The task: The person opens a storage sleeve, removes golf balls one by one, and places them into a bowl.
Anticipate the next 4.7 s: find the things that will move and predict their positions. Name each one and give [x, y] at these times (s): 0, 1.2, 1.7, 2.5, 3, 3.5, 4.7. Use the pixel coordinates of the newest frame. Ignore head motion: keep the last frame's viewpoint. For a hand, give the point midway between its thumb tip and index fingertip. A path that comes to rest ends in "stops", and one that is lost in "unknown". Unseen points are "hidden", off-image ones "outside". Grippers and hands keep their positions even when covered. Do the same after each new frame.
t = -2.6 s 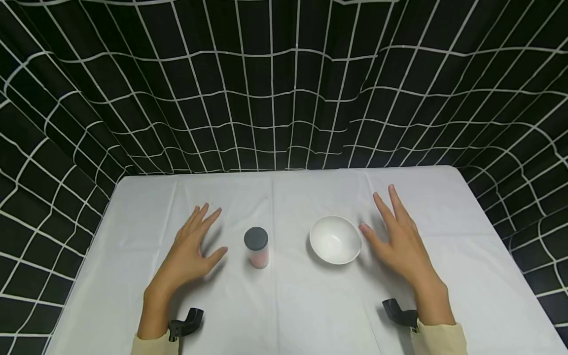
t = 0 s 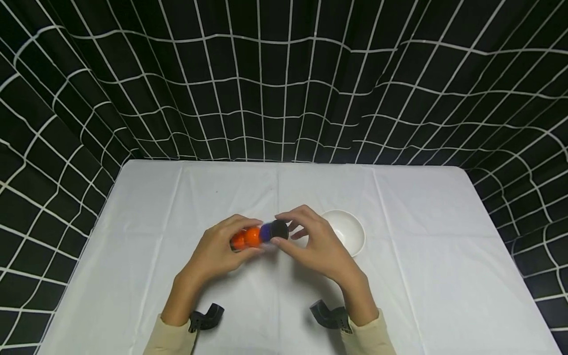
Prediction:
clear plastic storage sleeve: [256, 237] [246, 230] [244, 231] [245, 234] [244, 235] [244, 236] [238, 229]
blue golf ball: [266, 233] [259, 230] [257, 231] [259, 234] [258, 235] [258, 236] [250, 226]
orange golf ball: [253, 237] [243, 230] [241, 232] [241, 234] [240, 236] [240, 236] [231, 230]
orange golf ball: [239, 241] [229, 234] [227, 235] [226, 238] [225, 239] [225, 240] [216, 236]
left hand: [276, 233] [267, 226] [265, 226] [265, 229] [264, 230] [264, 230] [257, 226]

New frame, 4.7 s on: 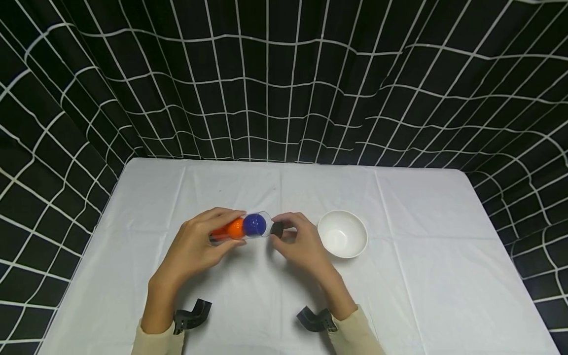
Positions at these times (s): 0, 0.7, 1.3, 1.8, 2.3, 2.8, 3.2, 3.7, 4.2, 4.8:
dark gray round cap: [277, 229] [275, 236] [279, 241] stops
orange golf ball: [221, 234] [220, 233] [220, 233] [220, 233] [219, 234] [219, 230] [217, 232] [215, 231] [213, 219] [214, 219]
right hand: [286, 225] [285, 231] [289, 235] [292, 237] [290, 236] [285, 231] [286, 225] [284, 221] stops

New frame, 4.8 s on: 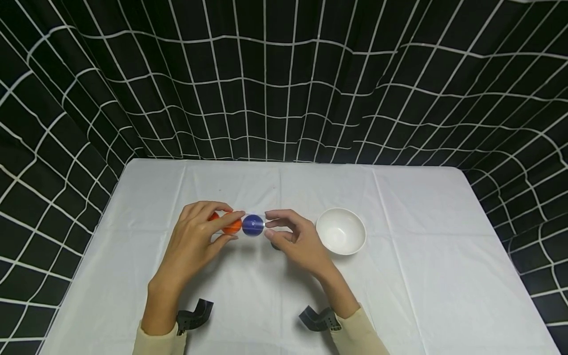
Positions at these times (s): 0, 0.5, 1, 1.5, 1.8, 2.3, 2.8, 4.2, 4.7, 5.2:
blue golf ball: [253, 226] [253, 226] [251, 225] [255, 224] [263, 222] [274, 219] [292, 214] [332, 218] [335, 221] [343, 221]
orange golf ball: [214, 217] [214, 217] [215, 216] [216, 217] [220, 218] [215, 227] [214, 229] [214, 230] [213, 230] [218, 231]
right hand: [280, 220] [280, 221] [278, 221] [277, 220] [279, 220] [288, 217] [304, 211] [338, 215] [341, 218] [345, 218]

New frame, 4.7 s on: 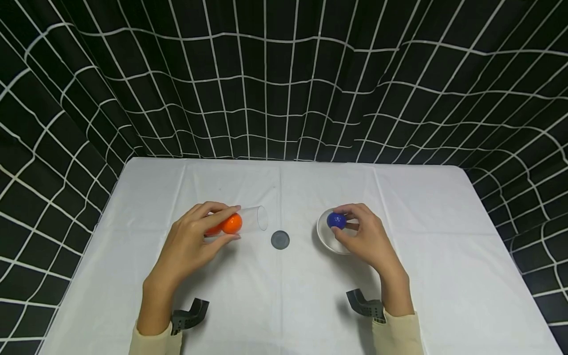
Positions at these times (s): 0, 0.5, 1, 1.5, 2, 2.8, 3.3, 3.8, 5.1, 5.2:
clear plastic storage sleeve: [238, 222] [242, 223] [243, 223] [245, 226] [246, 229] [246, 226] [243, 226] [245, 226] [248, 228] [249, 229]
blue golf ball: [336, 221] [344, 221] [346, 235] stops
orange golf ball: [232, 223] [237, 225] [237, 224] [241, 227] [241, 230] [239, 228] [257, 227] [270, 228] [319, 212] [324, 213]
orange golf ball: [213, 230] [218, 230] [218, 229] [222, 232] [221, 224] [221, 222] [235, 227] [247, 227] [225, 232] [227, 233]
left hand: [255, 220] [259, 220] [259, 221] [264, 225] [266, 227] [262, 227] [260, 227] [263, 226] stops
right hand: [342, 217] [346, 217] [338, 210] [307, 217] [289, 223] [287, 224] [285, 224] [285, 223] [330, 209] [333, 209]

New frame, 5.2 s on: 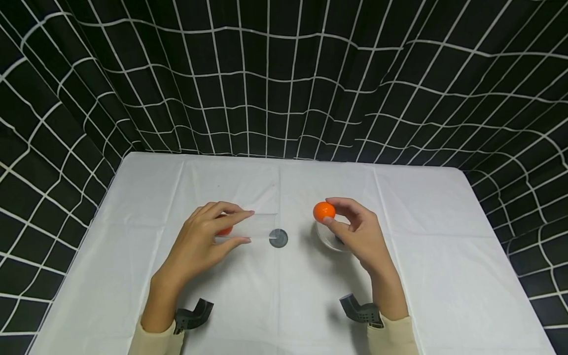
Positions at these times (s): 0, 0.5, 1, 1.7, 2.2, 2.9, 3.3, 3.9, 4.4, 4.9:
orange golf ball: [324, 212] [335, 215] [336, 218] [331, 227] stops
orange golf ball: [225, 231] [228, 231] [226, 231] [225, 230] [220, 217] [222, 218] [221, 218] [249, 225] [272, 227] [287, 220]
right hand: [333, 209] [340, 212] [341, 216] [345, 208] [324, 210] [298, 219] [289, 221] [286, 222] [287, 221] [300, 215]

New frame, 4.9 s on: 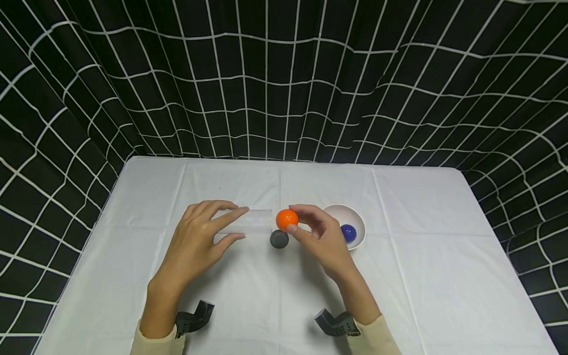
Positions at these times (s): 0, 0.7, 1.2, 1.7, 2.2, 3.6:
orange golf ball: [287, 220] [320, 207] [339, 205] [349, 207] [349, 209] [340, 219]
right hand: [300, 215] [331, 204] [347, 202] [355, 203] [354, 206] [363, 204]

